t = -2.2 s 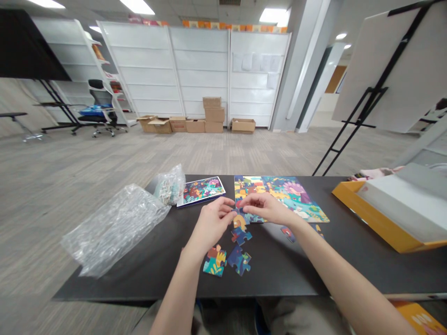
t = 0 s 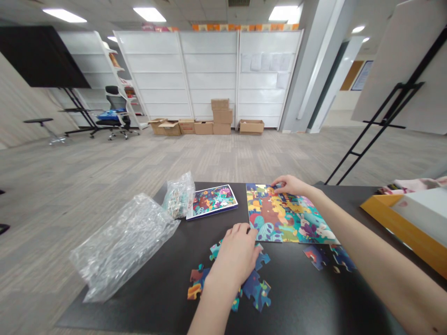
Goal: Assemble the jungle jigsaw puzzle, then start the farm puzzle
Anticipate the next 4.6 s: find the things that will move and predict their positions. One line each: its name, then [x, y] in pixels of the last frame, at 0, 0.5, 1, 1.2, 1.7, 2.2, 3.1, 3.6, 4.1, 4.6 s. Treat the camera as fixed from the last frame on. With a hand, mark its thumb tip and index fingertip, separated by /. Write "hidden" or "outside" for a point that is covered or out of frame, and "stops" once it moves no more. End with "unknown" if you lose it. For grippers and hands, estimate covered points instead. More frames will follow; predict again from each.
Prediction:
dark blue jigsaw piece: [341, 257] [341, 257] [341, 257] [341, 257] [341, 257] [341, 257] [341, 257] [355, 265] [355, 269] [357, 271]
left hand: [259, 247]/[258, 236] [259, 247]/[259, 235] [259, 247]/[258, 236] [260, 248]/[258, 237] [245, 235]/[249, 227] [245, 239]/[244, 240] [219, 243]/[219, 242] [239, 236]/[237, 231] [243, 237]/[242, 235] [242, 237]/[242, 235]
right hand: [273, 192]/[272, 187] [279, 185]/[277, 183] [275, 191]/[274, 189] [275, 186]/[274, 184] [286, 196]/[284, 197] [305, 201]/[301, 203] [342, 235]/[339, 238] [356, 276]/[351, 267] [357, 280]/[348, 261] [362, 284]/[354, 266]

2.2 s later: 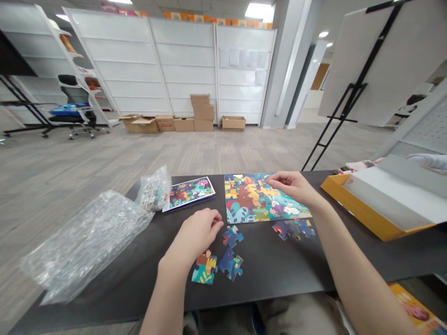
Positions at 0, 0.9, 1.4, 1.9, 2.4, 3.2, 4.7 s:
dark blue jigsaw piece: [305, 227] [305, 227] [311, 231] [311, 235] [312, 236] [241, 215] [232, 215]
left hand: [219, 223]/[219, 225] [194, 230]/[195, 229] [213, 220]/[213, 218] [216, 220]/[218, 220] [216, 222]/[218, 220] [238, 215]/[239, 211] [228, 211]/[226, 205]
right hand: [269, 182]/[268, 185] [299, 208]/[298, 211] [311, 240]/[309, 235] [312, 243]/[307, 231] [315, 246]/[311, 234] [243, 218]/[244, 210] [236, 220]/[229, 209]

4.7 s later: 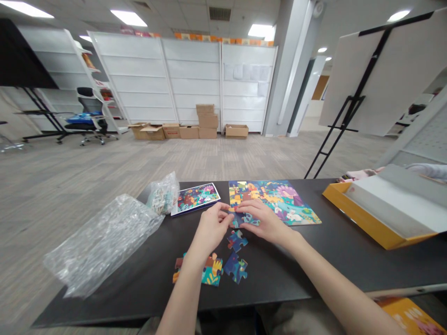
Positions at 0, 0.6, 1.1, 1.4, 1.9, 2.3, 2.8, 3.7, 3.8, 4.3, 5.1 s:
dark blue jigsaw piece: [238, 220] [260, 190] [259, 191] [257, 191] [257, 191] [258, 189] [259, 188] [258, 184] stops
left hand: [234, 215]/[232, 210] [238, 230]/[238, 222] [238, 231]/[238, 223] [238, 231]/[239, 223] [239, 230]/[238, 223] [236, 227]/[238, 223] [232, 227]/[238, 223] [220, 229]/[220, 226] [232, 235]/[230, 231] [192, 242]/[192, 244] [212, 288]/[214, 261]
right hand: [242, 224]/[235, 213] [261, 194]/[257, 190] [259, 194]/[254, 190] [259, 194]/[252, 192] [259, 193]/[252, 192] [262, 192]/[254, 191] [266, 192]/[256, 194] [264, 189]/[257, 189] stops

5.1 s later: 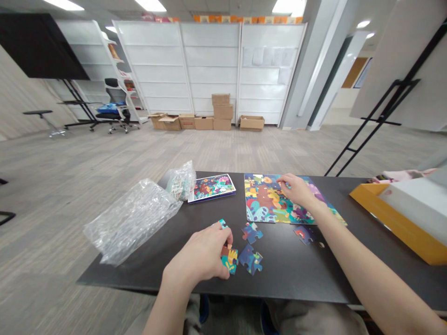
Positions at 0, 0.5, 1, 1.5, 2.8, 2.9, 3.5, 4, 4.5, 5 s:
teal jigsaw piece with yellow leaves: [229, 259] [216, 213] [232, 210] [251, 207] [284, 205] [284, 205] [283, 211] [283, 213] stops
left hand: [226, 275]/[228, 250] [218, 220]/[216, 206] [229, 216]/[233, 199] [244, 216]/[251, 199] [255, 226]/[255, 219] [255, 225]/[255, 219] [255, 225]/[255, 219] [251, 223]/[251, 217] [207, 213]/[205, 216] [194, 264]/[200, 242]
right hand: [282, 184]/[276, 184] [282, 183]/[276, 184] [282, 182]/[277, 183] [280, 180]/[275, 180] [277, 209]/[279, 207] [277, 208]/[279, 208] [280, 208]/[284, 208] [280, 217]/[282, 214] [276, 210]/[282, 211] [275, 204]/[281, 208]

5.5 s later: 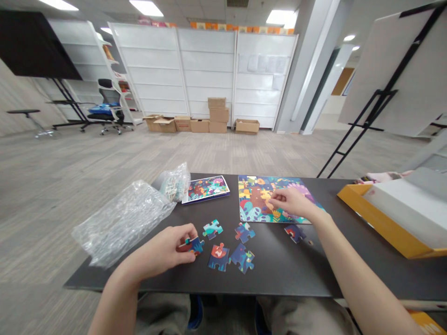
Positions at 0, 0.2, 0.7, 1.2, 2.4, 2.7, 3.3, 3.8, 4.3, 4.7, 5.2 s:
blue, brown and orange jigsaw piece: [191, 246] [213, 233] [248, 211] [270, 197] [282, 191] [273, 194] [271, 196] [270, 200] stops
left hand: [194, 256]/[193, 247] [218, 245]/[216, 232] [254, 230]/[250, 208] [246, 221]/[246, 209] [248, 230]/[247, 221] stops
right hand: [269, 201]/[274, 206] [268, 198]/[273, 204] [257, 220]/[254, 216] [267, 194]/[267, 194] [276, 184]/[278, 184] [271, 187]/[272, 188] [271, 191]/[269, 192] [267, 195]/[265, 195] [268, 196]/[263, 196] stops

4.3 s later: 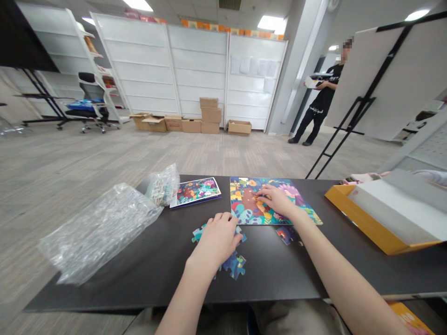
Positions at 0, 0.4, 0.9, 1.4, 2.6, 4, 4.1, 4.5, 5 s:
turquoise and white jigsaw piece: [198, 234] [198, 234] [198, 234] hidden [206, 235] [226, 221] [229, 219] [244, 219] [244, 218]
left hand: [240, 235]/[239, 224] [240, 235]/[239, 224] [240, 235]/[239, 224] [233, 227]/[233, 221] [208, 232]/[207, 227] [223, 217]/[225, 210] [225, 219]/[227, 211] [241, 222]/[245, 213] [243, 220]/[246, 213]
right hand: [259, 198]/[255, 198] [259, 197]/[254, 198] [259, 198]/[254, 199] [260, 198]/[256, 201] [261, 198]/[257, 200] [260, 197]/[257, 197] [259, 195]/[256, 197] [246, 218]/[247, 220] [244, 215]/[245, 215]

